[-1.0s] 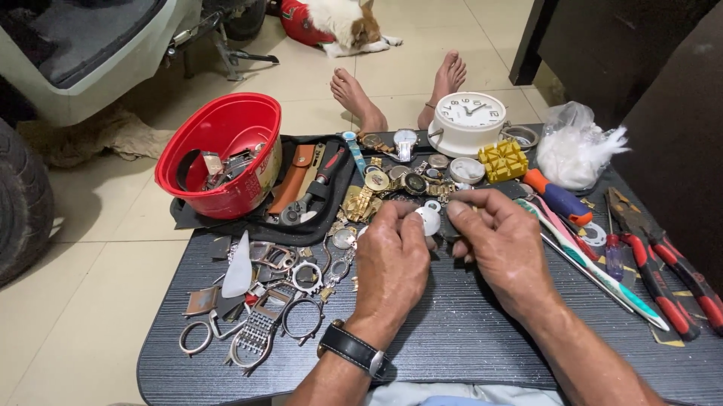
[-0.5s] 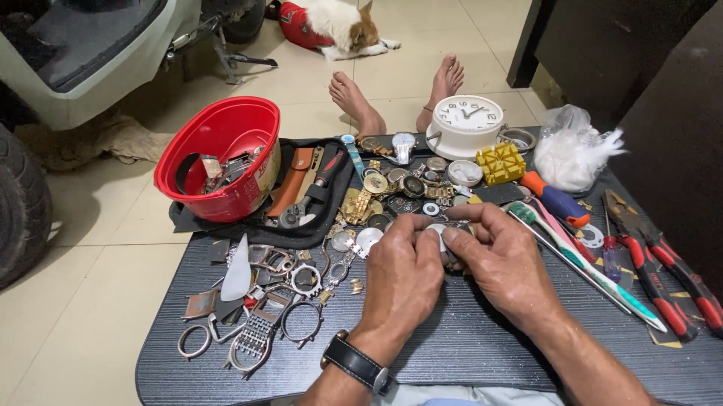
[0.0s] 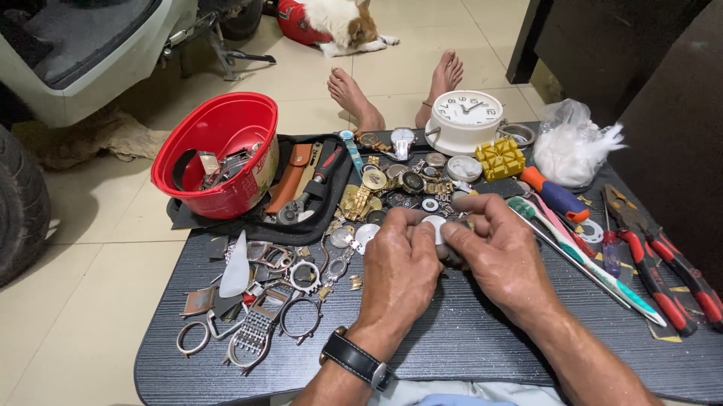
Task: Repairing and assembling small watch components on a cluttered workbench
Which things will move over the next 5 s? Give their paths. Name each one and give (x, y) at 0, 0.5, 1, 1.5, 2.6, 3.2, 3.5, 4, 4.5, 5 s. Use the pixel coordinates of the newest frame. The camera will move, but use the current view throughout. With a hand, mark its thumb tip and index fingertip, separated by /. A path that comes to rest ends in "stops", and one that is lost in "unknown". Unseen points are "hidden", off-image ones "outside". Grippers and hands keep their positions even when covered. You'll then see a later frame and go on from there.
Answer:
round silver-white watch dial: (435, 230) (449, 238) (451, 241) (438, 234) (420, 220) (422, 222) (421, 221) (415, 217) (438, 229) (409, 214)
small dark piece of sandpaper: (448, 249) (449, 250) (449, 251) (450, 252) hidden (465, 215) (455, 228) (463, 241) (465, 236) (481, 228)
left hand: (422, 229)/(430, 223) (436, 235)/(443, 226) (434, 237)/(436, 222) (422, 232)/(431, 216) (411, 224)/(414, 216) (408, 225)/(413, 215) (407, 224)/(413, 214) (401, 220)/(407, 210) (423, 230)/(428, 217) (403, 221)/(404, 198)
right hand: (447, 229)/(456, 207) (461, 220)/(470, 205) (461, 221)/(469, 204) (452, 227)/(465, 203) (436, 212)/(440, 202) (465, 197)/(461, 200) (459, 213)/(451, 215) (457, 224)/(460, 217) (469, 215)/(473, 209) (483, 211)/(480, 200)

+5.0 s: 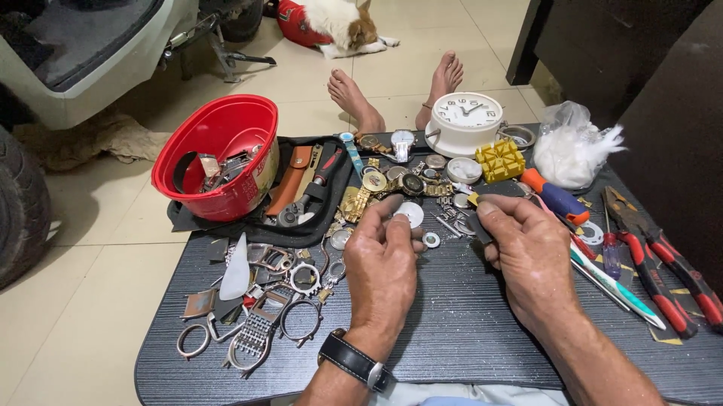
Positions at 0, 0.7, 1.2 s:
round silver-white watch dial: (409, 215) (438, 237) (435, 230)
small dark piece of sandpaper: (480, 229) (447, 242) (449, 245)
left hand: (403, 222)/(403, 199) (431, 237)/(433, 223) (419, 231)/(425, 219)
right hand: (482, 213)/(479, 202) (452, 229)/(458, 207) (448, 236)/(459, 206)

